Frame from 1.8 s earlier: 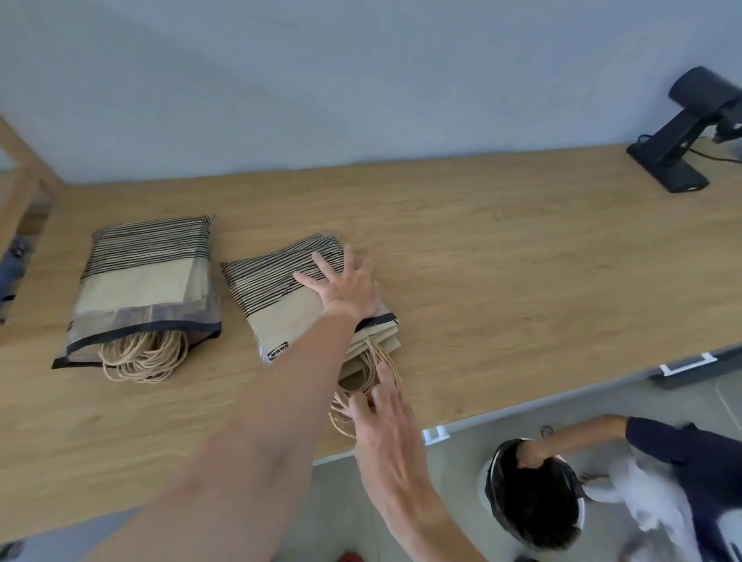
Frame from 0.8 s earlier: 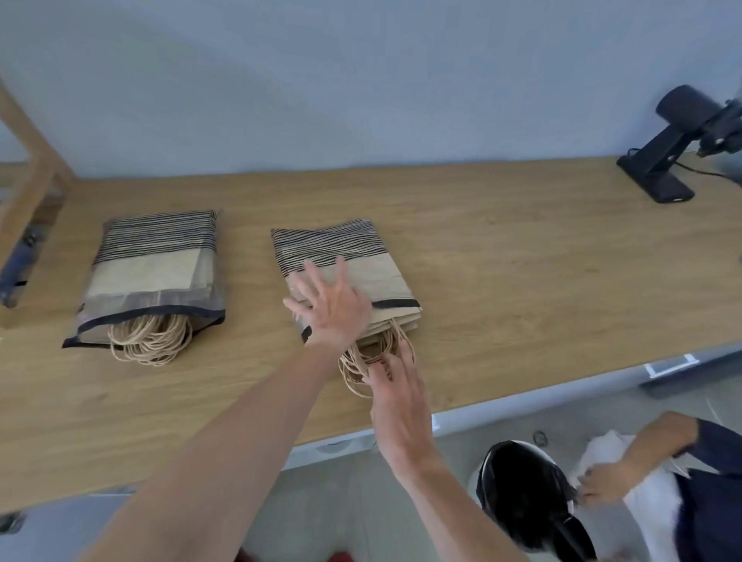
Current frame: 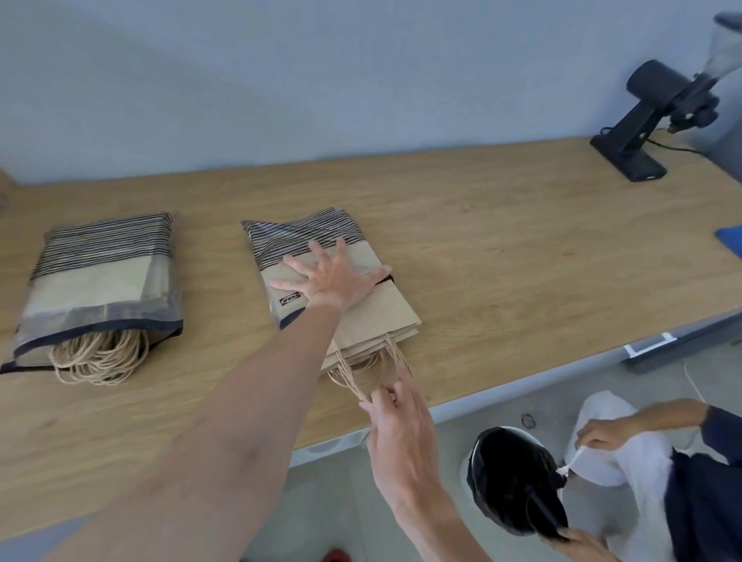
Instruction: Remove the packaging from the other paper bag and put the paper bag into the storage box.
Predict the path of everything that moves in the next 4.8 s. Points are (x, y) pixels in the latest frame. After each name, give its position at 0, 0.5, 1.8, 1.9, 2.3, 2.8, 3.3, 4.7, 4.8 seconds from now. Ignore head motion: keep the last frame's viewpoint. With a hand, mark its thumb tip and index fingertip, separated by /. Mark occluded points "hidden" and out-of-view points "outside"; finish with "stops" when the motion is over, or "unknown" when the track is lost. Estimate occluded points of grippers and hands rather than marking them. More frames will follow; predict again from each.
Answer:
striped beige zip pouch: (315, 264) (331, 270) stops
stack of brown paper bags: (369, 317) (355, 319) (350, 361) (346, 367) (330, 403) (316, 468) (209, 472) (179, 336) (186, 337)
left hand: (392, 268)/(345, 240) (333, 313)/(293, 288) (323, 356)/(309, 360) (322, 363)/(309, 364) (300, 402)/(299, 400) (273, 480)/(269, 457) (163, 490)/(187, 490) (132, 337)/(193, 333) (127, 337)/(201, 337)
right hand: (378, 423)/(374, 415) (353, 388)/(355, 396) (428, 414)/(437, 393) (425, 383)/(418, 385) (387, 385)/(385, 385) (360, 447)/(354, 451) (220, 487)/(232, 431) (170, 351)/(198, 302) (163, 351)/(203, 303)

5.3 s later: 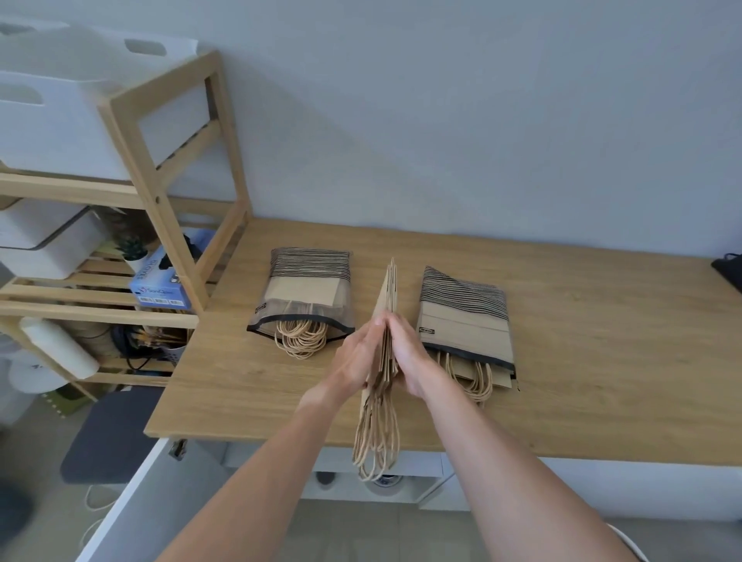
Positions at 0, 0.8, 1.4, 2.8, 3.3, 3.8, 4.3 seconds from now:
stack of brown paper bags: (384, 330) (371, 340) (372, 342) (379, 345) (376, 347) (350, 341) (345, 352)
left hand: (385, 311)/(390, 313) (358, 316)/(355, 300) (349, 326)/(354, 291) (345, 384)/(366, 361) (335, 352)/(334, 335) (317, 333)/(306, 314) (324, 334)/(304, 298)
right hand: (375, 304)/(373, 312) (383, 298)/(382, 310) (369, 311)/(368, 326) (391, 339)/(395, 326) (423, 339)/(409, 344) (436, 289)/(417, 297) (397, 307)/(387, 308)

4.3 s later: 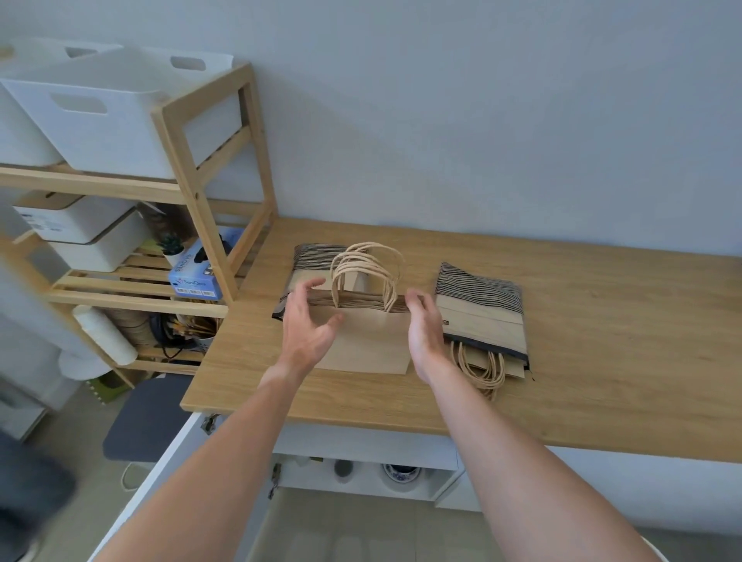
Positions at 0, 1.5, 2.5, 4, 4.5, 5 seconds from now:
stack of brown paper bags: (362, 333) (372, 126) (133, 81) (151, 91) stops
left hand: (342, 316)/(325, 282) (328, 119)/(324, 117) (99, 72)/(102, 83) (123, 69)/(123, 60) (164, 45)/(156, 29) (309, 123)/(300, 103)
right hand: (410, 292)/(401, 294) (396, 123)/(392, 113) (177, 83)/(173, 88) (154, 107)/(163, 86) (206, 43)/(226, 25) (331, 130)/(353, 110)

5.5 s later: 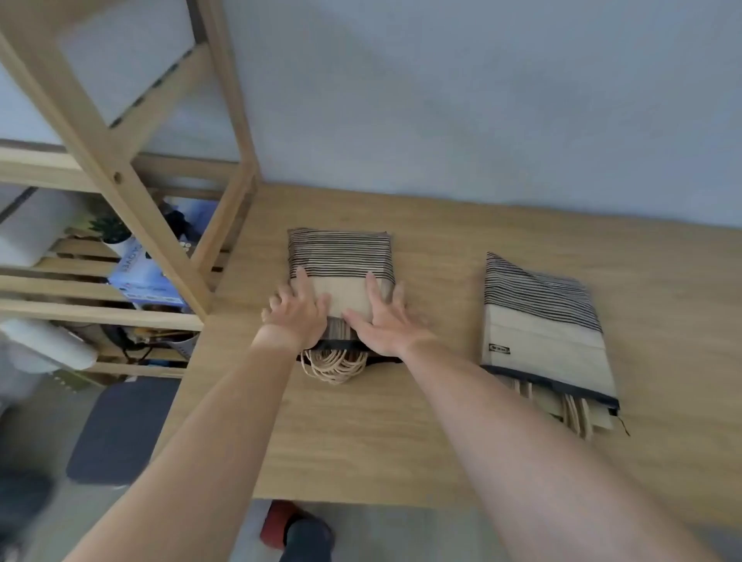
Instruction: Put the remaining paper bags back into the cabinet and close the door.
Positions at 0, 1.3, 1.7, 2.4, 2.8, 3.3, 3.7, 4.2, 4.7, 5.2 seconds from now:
striped beige zip pouch: (545, 330) (545, 330) (545, 330) (545, 330) (545, 330) (545, 330) (545, 330) (536, 328) (529, 424) outside
striped translucent zip pouch: (342, 295) outside outside (322, 416) (322, 441) stops
left hand: (323, 296)/(295, 269) outside outside (308, 425)/(300, 400) (300, 455)/(288, 427) outside (517, 408)/(498, 382) (518, 336)/(492, 320) (503, 439)/(473, 418) outside
right hand: (346, 310)/(372, 272) outside outside (321, 441)/(338, 412) (328, 475)/(352, 439) outside (590, 430)/(611, 400) (559, 357)/(587, 334) (554, 464)/(587, 427) outside

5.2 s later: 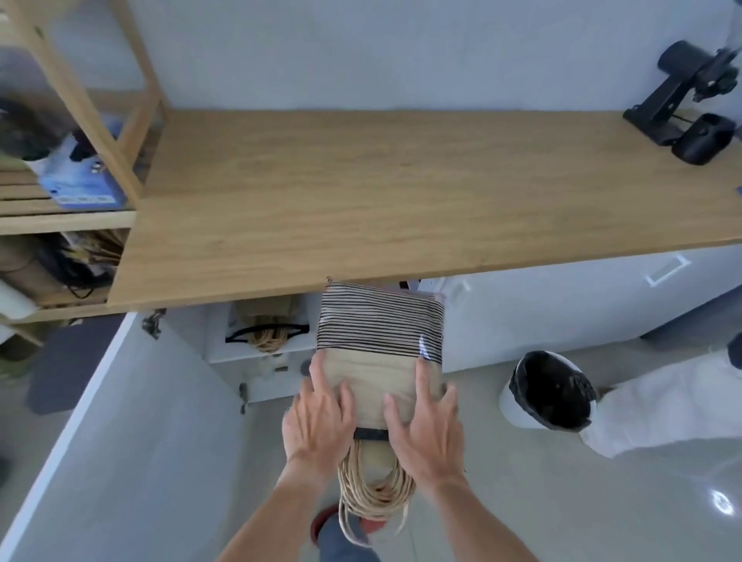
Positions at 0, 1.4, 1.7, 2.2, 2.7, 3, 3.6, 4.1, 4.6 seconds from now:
striped beige zip pouch: (378, 362) (348, 293) (352, 308) stops
white cabinet door: (133, 446) (133, 446) (133, 446) (133, 446) (153, 494) (188, 453) (243, 400) (270, 382) (279, 374)
left hand: (343, 380)/(320, 351) (337, 298)/(318, 293) (325, 354)/(315, 345) (62, 501)/(31, 468) outside outside (356, 506)/(301, 471) (416, 384)/(362, 362) (398, 342)/(371, 314)
right hand: (389, 395)/(422, 357) (354, 304)/(369, 285) (341, 361)/(353, 340) (178, 466)/(204, 406) outside/(198, 503) outside/(255, 553) (412, 513)/(423, 449) (452, 416)/(459, 385) (425, 339)/(455, 301)

